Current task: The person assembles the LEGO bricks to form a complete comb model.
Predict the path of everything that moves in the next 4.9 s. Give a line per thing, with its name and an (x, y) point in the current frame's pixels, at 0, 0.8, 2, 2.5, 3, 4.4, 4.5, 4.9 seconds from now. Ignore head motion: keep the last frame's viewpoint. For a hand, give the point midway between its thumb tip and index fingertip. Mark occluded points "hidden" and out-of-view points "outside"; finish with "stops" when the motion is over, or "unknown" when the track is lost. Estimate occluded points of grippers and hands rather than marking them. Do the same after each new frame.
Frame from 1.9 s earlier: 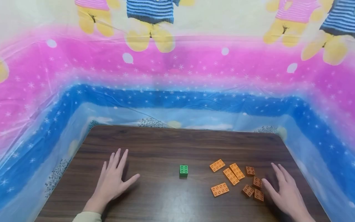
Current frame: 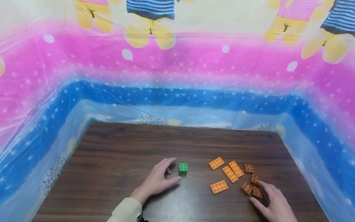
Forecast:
brown 2x2 brick: (257, 192) (258, 193) (256, 187) (249, 181) (238, 176) (211, 169) (208, 168) (200, 165)
right hand: (244, 185) (247, 188) (246, 183) (239, 178) (230, 173) (205, 166) (203, 165) (196, 163)

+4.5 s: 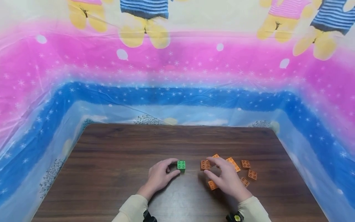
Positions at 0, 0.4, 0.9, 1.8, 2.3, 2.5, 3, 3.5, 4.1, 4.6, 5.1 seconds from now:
brown 2x2 brick: (205, 165) (197, 163) (191, 162) (185, 163) (183, 163) stops
right hand: (201, 163) (193, 161) (187, 160) (181, 160) stops

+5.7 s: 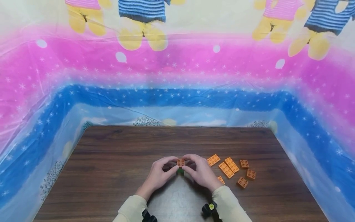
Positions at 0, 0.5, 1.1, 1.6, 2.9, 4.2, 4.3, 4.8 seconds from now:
orange 2x4 plate: (220, 181) (220, 181) (220, 181) (220, 181) (213, 185) (211, 179) (210, 178) (206, 174)
right hand: (179, 160) (190, 160) (201, 165) (206, 172) (208, 180) (206, 173) (205, 173) (202, 168)

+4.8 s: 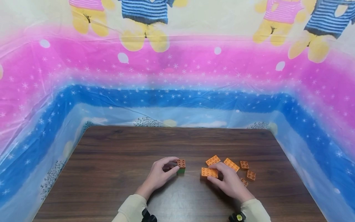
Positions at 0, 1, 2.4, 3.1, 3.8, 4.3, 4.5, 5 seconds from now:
orange 2x4 plate: (210, 173) (201, 165) (189, 162) (187, 162) stops
right hand: (203, 169) (194, 162) (183, 159) (181, 160) stops

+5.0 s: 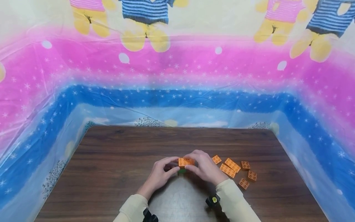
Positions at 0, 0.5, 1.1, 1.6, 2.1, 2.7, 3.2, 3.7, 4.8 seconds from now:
right hand: (181, 159) (180, 160) (181, 159) (180, 160) (179, 160) (179, 159) (179, 160) (179, 159) (190, 160)

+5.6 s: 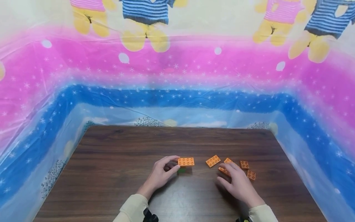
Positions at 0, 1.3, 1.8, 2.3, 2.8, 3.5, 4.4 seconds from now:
brown 2x2 brick: (243, 183) (243, 183) (242, 184) (241, 184) (238, 181) (229, 176) (213, 167)
right hand: (213, 168) (230, 179) (233, 180) (231, 179) (229, 178) (221, 172) (205, 164)

